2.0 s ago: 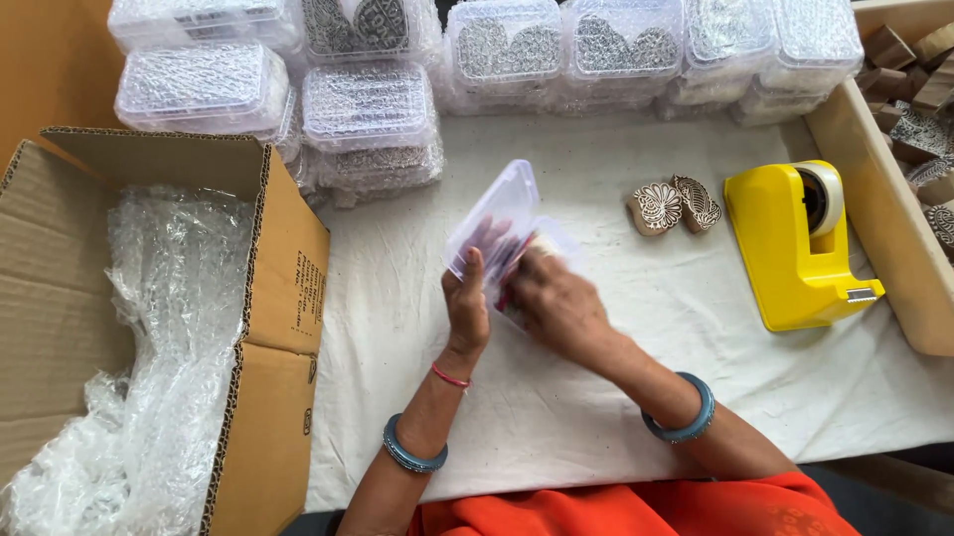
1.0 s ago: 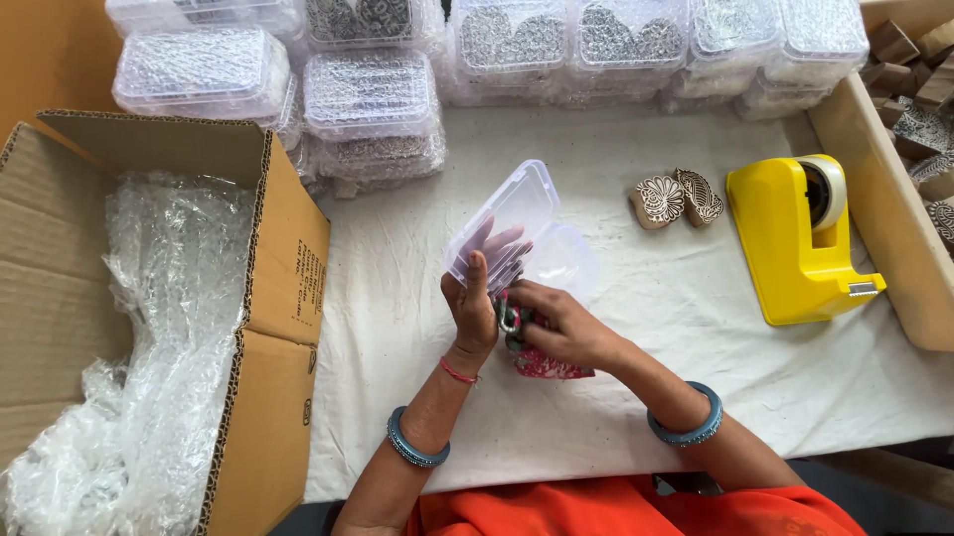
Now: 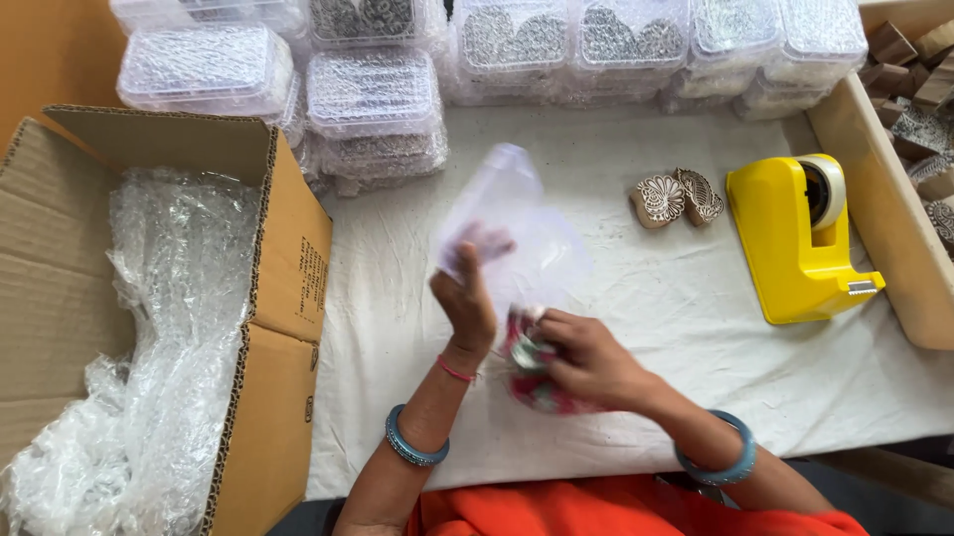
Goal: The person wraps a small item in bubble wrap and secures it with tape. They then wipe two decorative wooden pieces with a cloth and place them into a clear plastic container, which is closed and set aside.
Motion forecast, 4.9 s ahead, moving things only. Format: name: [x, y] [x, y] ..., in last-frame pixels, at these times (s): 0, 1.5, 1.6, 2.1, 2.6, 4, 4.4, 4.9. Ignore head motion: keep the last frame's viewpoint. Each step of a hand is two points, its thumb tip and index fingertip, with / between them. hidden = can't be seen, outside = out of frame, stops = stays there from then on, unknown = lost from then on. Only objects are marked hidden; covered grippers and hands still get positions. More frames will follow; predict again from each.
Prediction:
clear plastic container with hinged lid: [511, 234] [523, 225] [529, 224] [537, 208] [605, 256] [553, 196] stops
pink floral cloth: [534, 365] [542, 322] [533, 318] [708, 332] [763, 334] stops
carved wooden block with fan pattern: [657, 199] [657, 199] [657, 199] [657, 199] [657, 199] [657, 211] [659, 209] [543, 225]
left hand: [471, 242]/[485, 220] [485, 251]/[472, 220] [496, 253]/[481, 219] [496, 190]/[496, 165] [571, 257]/[577, 241] [546, 270]/[510, 194] stops
right hand: [552, 362]/[544, 346] [549, 284]/[574, 231] [539, 289]/[570, 235] [712, 317]/[717, 289] [594, 234]/[596, 220] [656, 251]/[654, 178] [657, 239]/[651, 168] [532, 251]/[546, 202]

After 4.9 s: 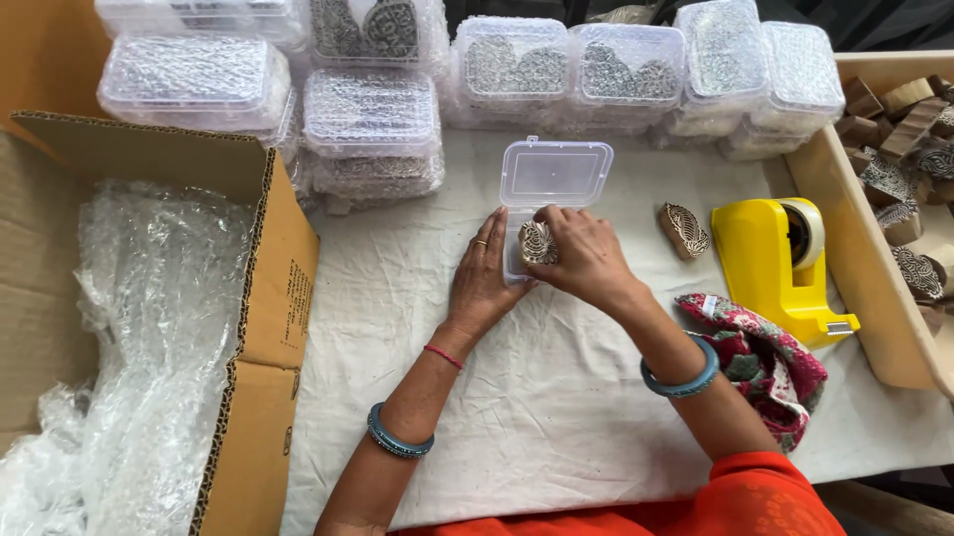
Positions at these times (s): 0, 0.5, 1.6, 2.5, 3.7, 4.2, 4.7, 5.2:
clear plastic container with hinged lid: [553, 201] [553, 201] [553, 201] [553, 201] [553, 201] [562, 234] stops
carved wooden paisley block: [683, 231] [683, 231] [678, 217] [580, 239] stops
left hand: [538, 286]/[502, 208] [537, 287]/[501, 208] [534, 286]/[503, 208] [534, 286]/[509, 216] [535, 284]/[491, 206] [530, 286]/[487, 206] [544, 311]/[517, 221] [539, 290]/[514, 225]
right hand: [526, 268]/[541, 219] [520, 266]/[538, 221] [664, 231]/[686, 197] [580, 245]/[593, 230] [608, 184]/[628, 138] [618, 224]/[606, 206] [592, 274]/[587, 224] [585, 278]/[587, 213]

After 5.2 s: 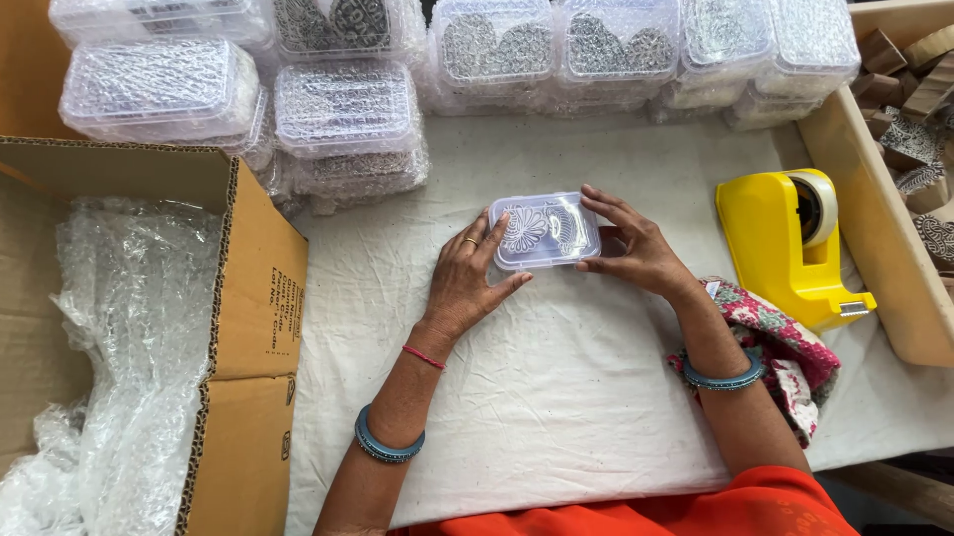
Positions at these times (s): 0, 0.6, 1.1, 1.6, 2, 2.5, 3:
clear plastic container with hinged lid: [544, 231] [543, 231] [544, 230] [561, 220] [564, 217] [560, 225] [550, 227]
pink floral cloth: [769, 351] [769, 351] [769, 351] [769, 351] [769, 351] [645, 281] [578, 224]
left hand: [533, 282]/[505, 216] [528, 285]/[498, 198] [526, 284]/[502, 194] [541, 268]/[514, 175] stops
right hand: [579, 268]/[579, 200] [575, 274]/[580, 190] [575, 271]/[586, 192] [589, 262]/[608, 186] [690, 336]/[705, 281] [644, 270]/[633, 243] [585, 208]/[574, 199]

